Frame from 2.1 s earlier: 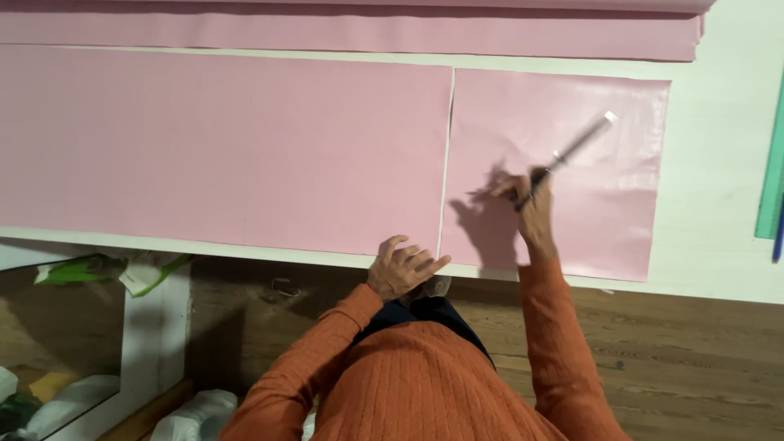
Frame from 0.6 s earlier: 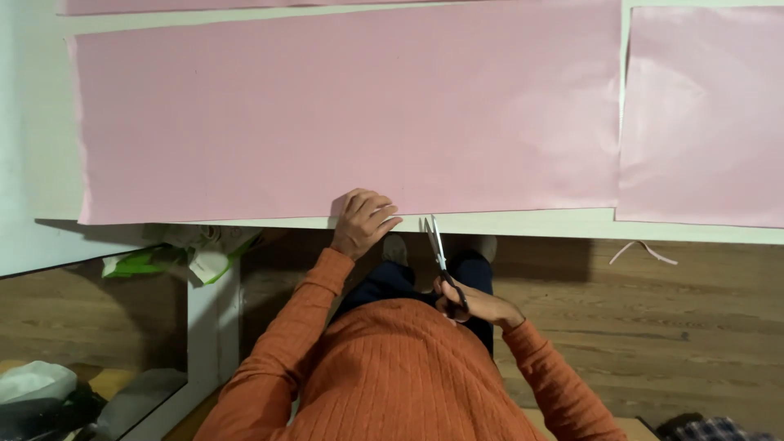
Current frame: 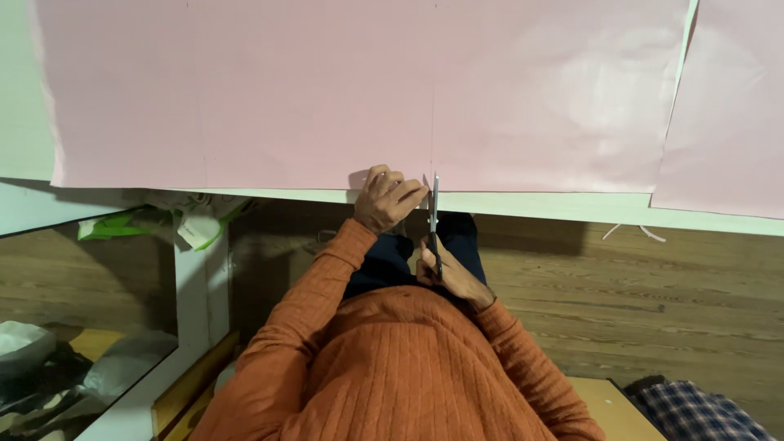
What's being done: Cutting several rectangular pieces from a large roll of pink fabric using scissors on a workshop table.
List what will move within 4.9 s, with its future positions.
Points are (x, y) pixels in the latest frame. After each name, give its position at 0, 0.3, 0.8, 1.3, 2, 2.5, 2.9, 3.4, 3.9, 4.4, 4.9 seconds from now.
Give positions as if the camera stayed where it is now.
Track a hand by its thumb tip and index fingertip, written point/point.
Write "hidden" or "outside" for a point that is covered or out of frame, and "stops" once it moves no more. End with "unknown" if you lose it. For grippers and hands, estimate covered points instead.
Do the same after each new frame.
black-handled scissors: (434, 223) (433, 221) (434, 219) (435, 216) (435, 211) (437, 203) (438, 196) (438, 189) (435, 184) stops
left hand: (423, 187)/(420, 189) (424, 188)/(420, 190) (424, 186)/(423, 189) (422, 185)/(423, 189) (423, 191)/(426, 190) (426, 191)/(426, 190) (424, 191)/(425, 189) (418, 194)/(425, 190) (419, 193)/(422, 191) (422, 201)/(418, 192) (429, 207)/(427, 189)
right hand: (419, 252)/(414, 251) (419, 249)/(415, 252) (423, 241)/(418, 247) (421, 242)/(417, 248) (421, 233)/(416, 242) (429, 221)/(420, 225) (433, 213)/(420, 220) (434, 203)/(420, 208) (434, 194)/(417, 208) (434, 193)/(417, 210) (428, 192)/(417, 201)

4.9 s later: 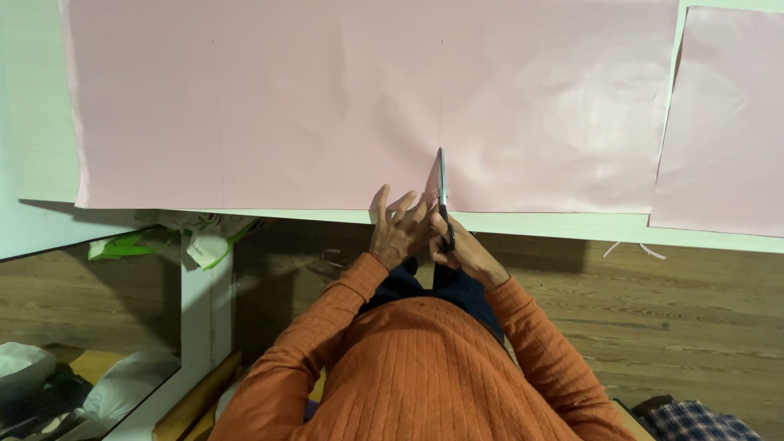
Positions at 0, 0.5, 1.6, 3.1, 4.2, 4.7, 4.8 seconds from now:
black-handled scissors: (442, 200) (443, 195) (439, 173) (442, 131) (442, 94) (439, 81) (441, 79)
left hand: (436, 224)/(434, 207) (436, 222)/(433, 206) (418, 234)/(412, 230) (429, 234)/(428, 219) stops
right hand: (437, 210)/(425, 218) (435, 206)/(425, 206) (433, 185)/(425, 194) (433, 141)/(428, 159) (429, 102)/(432, 124) (427, 88)/(430, 112) (427, 85)/(431, 108)

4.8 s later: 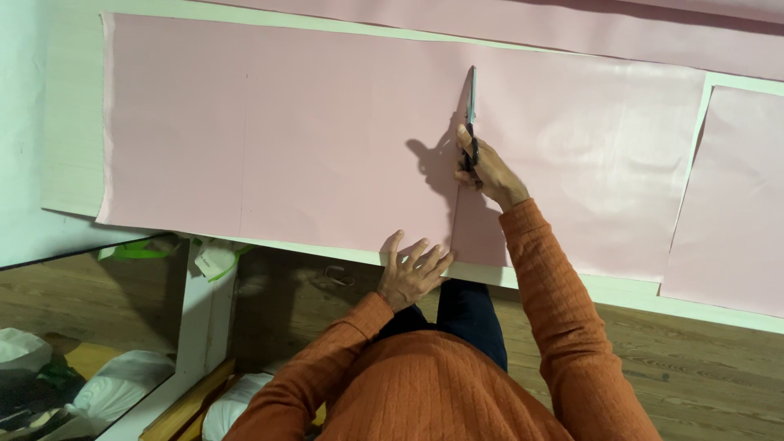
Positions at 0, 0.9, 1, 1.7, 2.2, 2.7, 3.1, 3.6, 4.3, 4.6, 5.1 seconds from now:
black-handled scissors: (472, 120) (474, 92) (475, 86) (476, 81) (489, 123) (691, 210) (631, 201) outside outside outside outside
pink fabric strip with pale edge: (392, 145) (392, 145) (392, 145) (392, 145) (276, 131) (270, 150) stops
pink fabric square: hidden hidden hidden hidden (578, 171) (578, 171) (551, 176) (674, 224) (707, 211) (723, 202) (723, 202)
left hand: (448, 272)/(452, 253) (443, 266)/(450, 253) (442, 265)/(448, 253) (439, 262)/(438, 255) (449, 267)/(445, 234) (477, 234)/(464, 199) (450, 207)/(420, 180) (526, 244)/(520, 212) (591, 291)/(610, 253) (594, 287)/(608, 259) (548, 280)/(561, 245)
right hand: (459, 126)/(458, 146) (461, 94)/(461, 117) (462, 88)/(462, 112) (461, 77)/(462, 107) (486, 123)/(471, 146) (630, 220)/(671, 218) (591, 219)/(630, 209) (757, 246)/outside (775, 256)/outside (778, 249)/outside outside

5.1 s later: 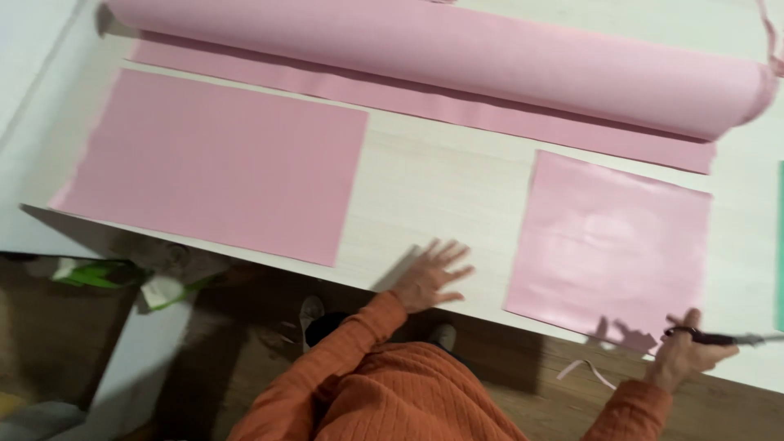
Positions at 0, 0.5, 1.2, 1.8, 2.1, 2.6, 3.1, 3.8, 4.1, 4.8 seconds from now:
black-handled scissors: (733, 339) (506, 278) (322, 294) (323, 273) (324, 270) (324, 266) (322, 265) (325, 261) (328, 259) (336, 253)
pink fabric strip with pale edge: (214, 165) (282, 173) (323, 142) (302, 133) stops
left hand: (460, 296)/(473, 266) (285, 240)/(281, 197) (304, 234)/(305, 215) (322, 233)/(321, 234) (321, 232)/(319, 234) (319, 230)/(316, 236) (316, 231)/(313, 236) (315, 239)/(316, 240) stops
right hand: (700, 310)/(727, 324) (501, 285)/(488, 283) (319, 303)/(307, 321) (305, 287)/(306, 297) (307, 283)/(306, 293) (308, 281)/(308, 292) (305, 278)/(306, 289) (308, 275)/(309, 285) (313, 269)/(313, 279) (324, 259)/(323, 263)

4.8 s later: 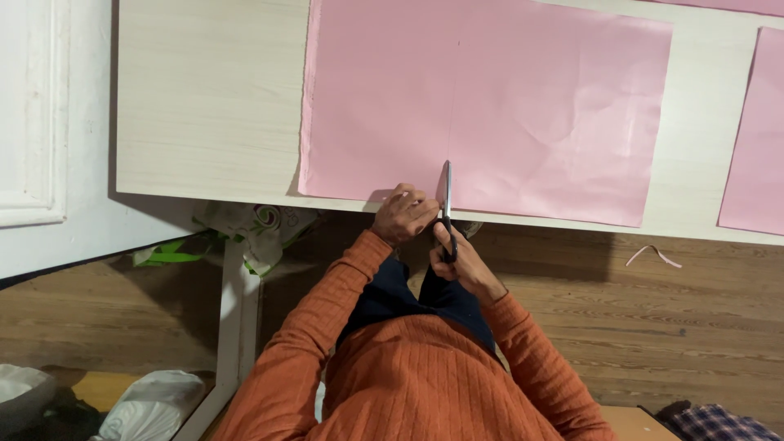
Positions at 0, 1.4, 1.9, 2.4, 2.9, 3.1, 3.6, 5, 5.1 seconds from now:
black-handled scissors: (447, 212) (444, 208) (445, 201) (447, 190) (448, 181) (448, 179) (442, 174) (441, 145) (441, 142)
left hand: (434, 208)/(436, 206) (441, 223)/(437, 206) (440, 226)/(436, 209) (444, 235)/(440, 213) (427, 229)/(432, 212) (430, 233)/(436, 222) (422, 242)/(417, 255) (417, 244)/(427, 243) (416, 245)/(427, 243)
right hand: (442, 223)/(429, 223) (440, 217)/(425, 220) (440, 208)/(426, 210) (439, 196)/(428, 226) (441, 188)/(430, 204) (440, 186)/(431, 200) (438, 181)/(431, 194) (433, 149)/(427, 168) (433, 145)/(427, 166)

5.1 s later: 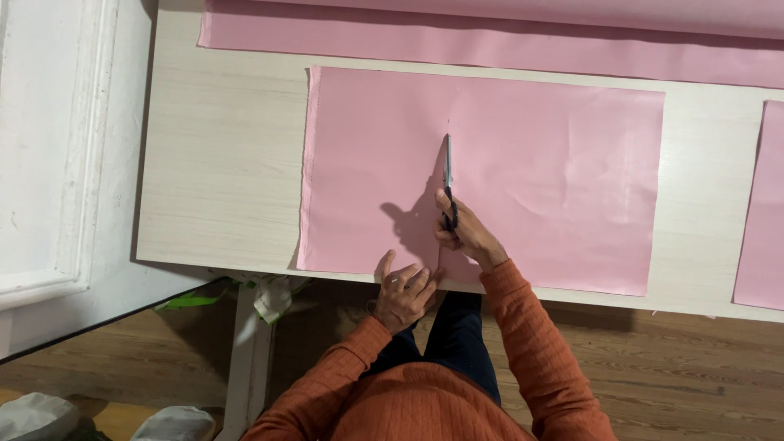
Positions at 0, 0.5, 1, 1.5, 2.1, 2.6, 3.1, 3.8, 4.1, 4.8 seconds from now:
black-handled scissors: (448, 184) (450, 168) (450, 161) (448, 153) (447, 142) (445, 130) (449, 113) (452, 118) (508, 205) (653, 257)
pink fabric strip with pale edge: (479, 180) (479, 180) (479, 180) (479, 180) (479, 180) (479, 180) (479, 180) (479, 180) (362, 194) (333, 230)
pink fabric square: hidden hidden hidden hidden hidden hidden hidden (555, 183) (555, 183) (515, 194)
left hand: (422, 284)/(433, 281) (418, 287)/(433, 282) (418, 290)/(433, 282) (419, 288)/(433, 280) (417, 287)/(437, 275) (418, 284)/(438, 272) (424, 285)/(434, 276) (430, 285)/(433, 275) (425, 290)/(430, 270) (439, 296)/(433, 262)
right hand: (440, 188)/(435, 205) (439, 171)/(440, 193) (442, 164)/(440, 186) (440, 155)/(438, 177) (439, 143)/(437, 167) (436, 132)/(436, 156) (436, 113)/(436, 139) (443, 114)/(439, 143) (511, 214)/(490, 216) (602, 252)/(639, 262)

